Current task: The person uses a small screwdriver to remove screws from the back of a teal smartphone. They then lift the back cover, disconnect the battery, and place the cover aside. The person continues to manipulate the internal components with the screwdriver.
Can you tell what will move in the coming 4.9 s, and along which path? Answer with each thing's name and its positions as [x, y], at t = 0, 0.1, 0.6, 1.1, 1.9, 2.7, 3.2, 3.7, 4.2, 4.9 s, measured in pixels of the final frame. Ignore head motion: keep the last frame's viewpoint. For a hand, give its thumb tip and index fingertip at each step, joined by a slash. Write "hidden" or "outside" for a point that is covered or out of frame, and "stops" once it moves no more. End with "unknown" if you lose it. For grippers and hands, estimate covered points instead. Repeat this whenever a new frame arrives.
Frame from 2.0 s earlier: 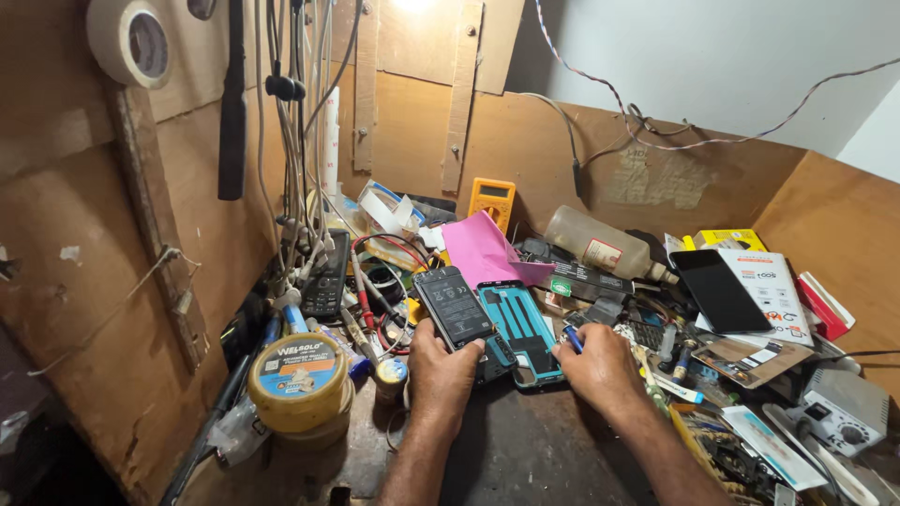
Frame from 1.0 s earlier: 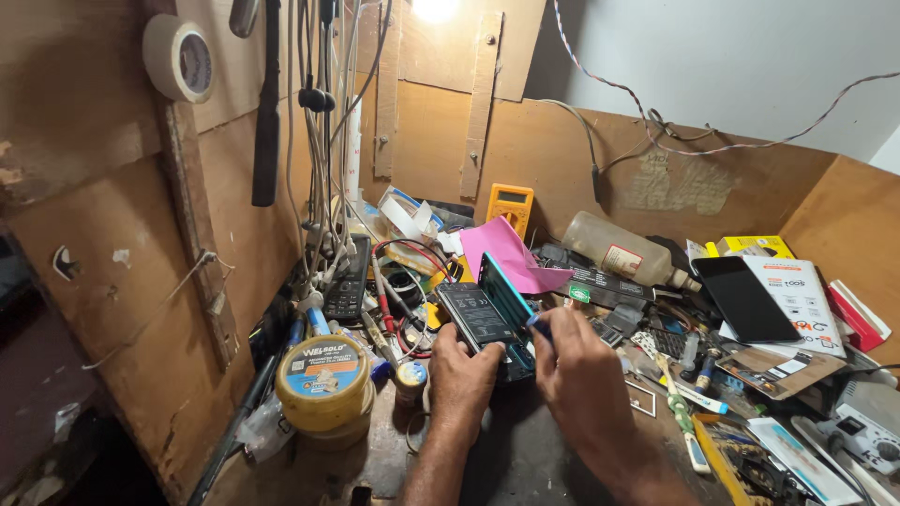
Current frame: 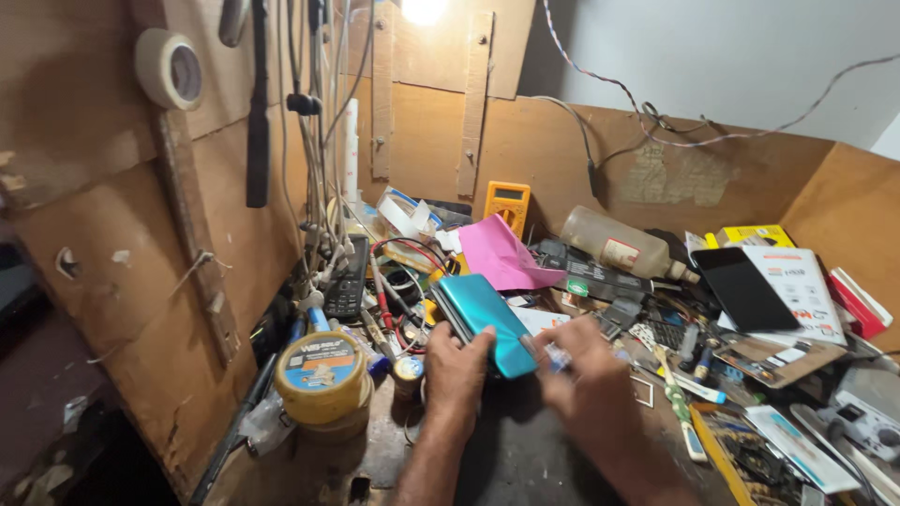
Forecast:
teal phone back cover: [488, 323] [486, 319] [500, 296] [499, 293] [479, 267] [482, 248] [495, 273] [493, 392] [503, 381] [514, 350]
black opened smartphone body: [464, 326] [462, 320] [466, 293] [461, 289] [438, 263] [435, 244] [464, 259] [491, 374] [493, 390] hidden
small blue screwdriver: [557, 363] [591, 340] [621, 356] [628, 379] [608, 331] [561, 307] [569, 332] [658, 370] [638, 374] [638, 375]
flat white box with orange print: [530, 327] [530, 327] [530, 327] [530, 327] [530, 327] [516, 333] [508, 375] [526, 414] [526, 414] [555, 376]
left hand: [490, 332]/[477, 337] [485, 325]/[479, 322] [488, 300]/[482, 296] [484, 297]/[486, 290] [458, 269]/[460, 265] [458, 249]/[466, 241] [477, 265]/[484, 262] [480, 366]/[494, 345] [489, 405]/[486, 342] [534, 400]/[499, 306]
right hand: [533, 348]/[546, 336] [566, 333]/[572, 326] [598, 371]/[603, 365] [604, 409]/[620, 399] [584, 363]/[589, 337] [551, 366]/[540, 301] [548, 351]/[561, 349] [634, 348]/[638, 346] [616, 352]/[623, 348] [617, 355]/[623, 347]

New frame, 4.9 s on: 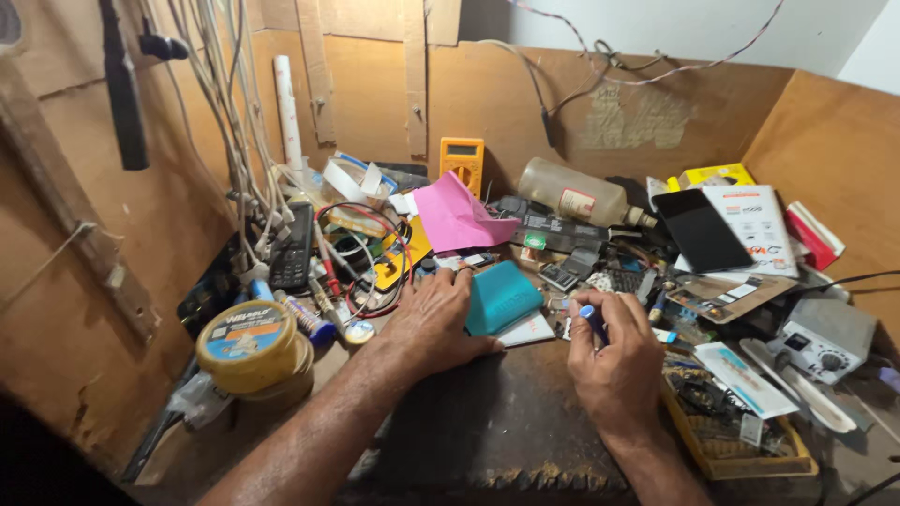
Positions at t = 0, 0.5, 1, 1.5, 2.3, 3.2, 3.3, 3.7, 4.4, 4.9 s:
teal phone back cover: [478, 309] [478, 308] [460, 302] [453, 303] [460, 308] [460, 311] [457, 314] [453, 320] [443, 314] [443, 314]
small blue screwdriver: [595, 323] [591, 324] [589, 326] [589, 325] [589, 326] [567, 327] [564, 328] [583, 305] [627, 296] [623, 301]
left hand: [499, 356]/[462, 267] [490, 341]/[472, 270] [476, 325]/[447, 268] [471, 325]/[438, 281] [485, 346]/[453, 280] [460, 346]/[448, 264] [459, 349]/[446, 271] [459, 351]/[457, 264] [507, 344]/[493, 294] [501, 335]/[484, 301]
right hand: [574, 305]/[581, 297] [573, 310]/[581, 298] [574, 312]/[582, 300] [572, 313]/[580, 300] [572, 310]/[579, 300] [556, 326]/[562, 310] [552, 328]/[562, 314] [566, 310]/[582, 298] [606, 293]/[607, 282] [626, 292]/[632, 286]

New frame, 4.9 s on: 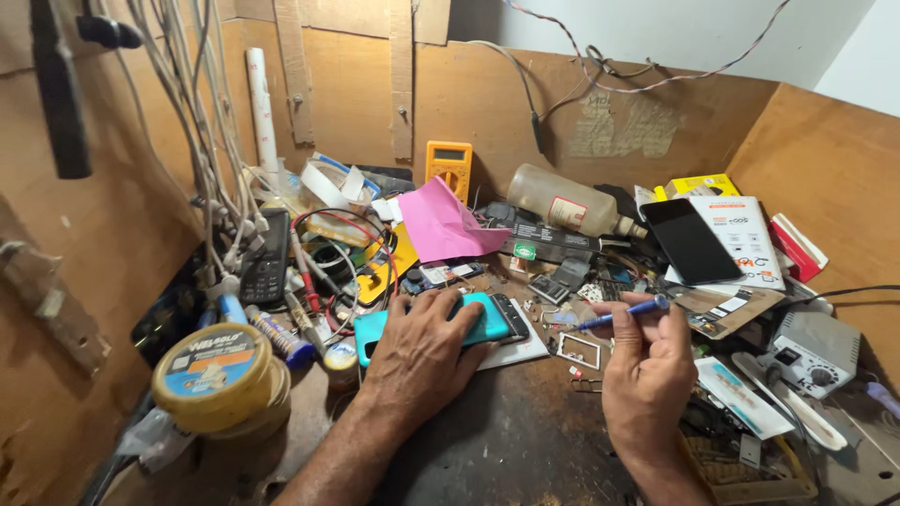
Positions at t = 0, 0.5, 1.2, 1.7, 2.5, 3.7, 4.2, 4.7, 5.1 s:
small blue screwdriver: [616, 315] [569, 286] [567, 295] [555, 289] [550, 272] [551, 282] stops
left hand: [490, 349]/[471, 312] [486, 350]/[462, 297] stops
right hand: [620, 306]/[625, 299] [563, 282]/[598, 244] [560, 290]/[589, 251] [540, 295]/[571, 248] [521, 294]/[557, 235] [547, 285]/[561, 233] [535, 280]/[551, 231] [540, 276]/[549, 233] [541, 274]/[549, 230]

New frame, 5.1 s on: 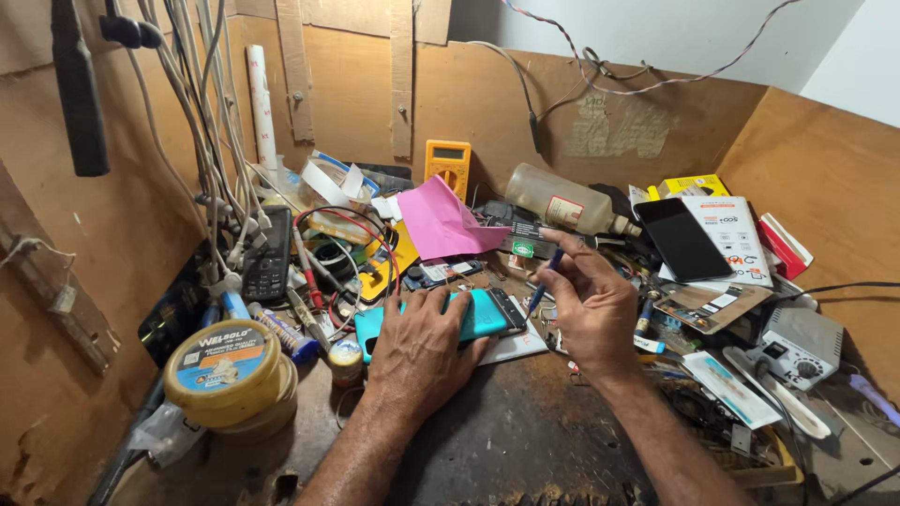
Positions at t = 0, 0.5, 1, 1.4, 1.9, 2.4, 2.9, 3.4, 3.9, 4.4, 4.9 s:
small blue screwdriver: [544, 281] [545, 276] [548, 283] [546, 282] [548, 281] [580, 276] [549, 314] [543, 316] [542, 321] [547, 320] [536, 316]
right hand: [539, 272]/[546, 228] [539, 277]/[550, 229] [540, 269]/[551, 228] [539, 274]/[551, 228] [541, 276]/[557, 224] [575, 276]/[592, 232] [532, 322]/[542, 312] stops

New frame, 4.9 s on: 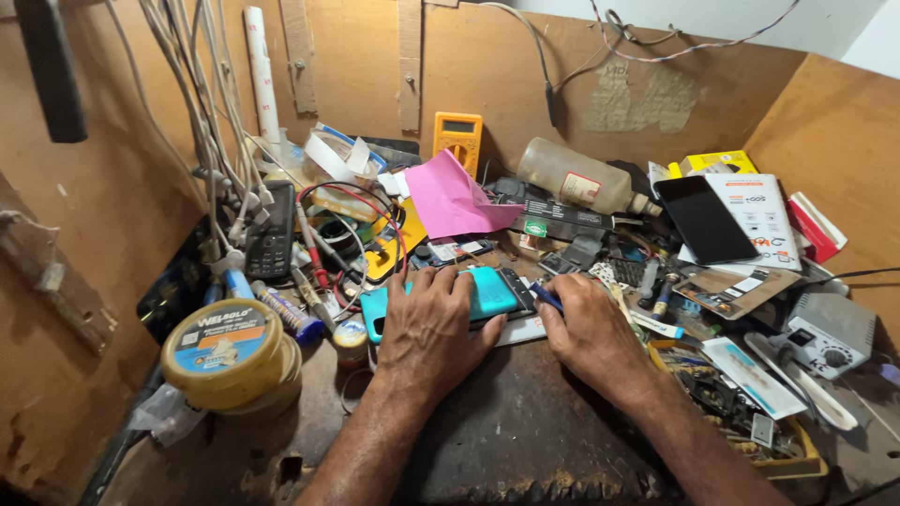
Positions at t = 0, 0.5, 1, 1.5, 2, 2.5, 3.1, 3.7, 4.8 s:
small blue screwdriver: [547, 298] [549, 329] [594, 257] [556, 250] [551, 250] [541, 242] stops
right hand: [543, 307]/[550, 297] [542, 343]/[551, 335] [588, 266]/[575, 263] [555, 237]/[575, 212] [546, 243]/[566, 208] [518, 251]/[542, 204] [513, 260]/[542, 196] [514, 256]/[542, 199] [523, 243]/[540, 195]

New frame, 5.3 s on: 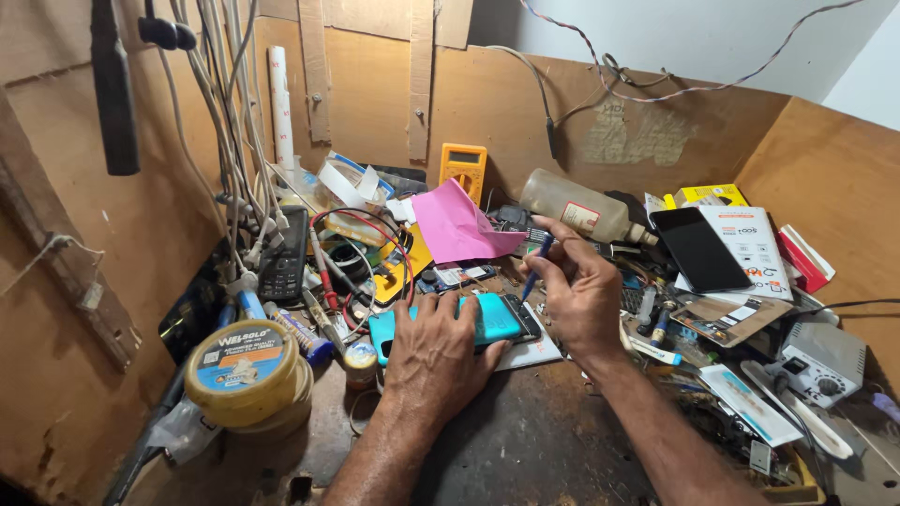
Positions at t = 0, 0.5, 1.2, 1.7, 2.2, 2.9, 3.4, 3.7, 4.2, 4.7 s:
small blue screwdriver: [536, 268] [534, 266] [551, 265] [539, 295] [527, 299] [567, 348] [593, 290] [586, 266] [568, 274] [565, 278]
right hand: [530, 258]/[536, 217] [525, 265]/[537, 217] [554, 255]/[564, 215] [519, 306]/[527, 299] [522, 310]/[531, 296] [552, 361]/[561, 361] [586, 264]/[583, 272] [581, 261]/[588, 255] [559, 272]/[592, 231] [556, 279]/[584, 236]

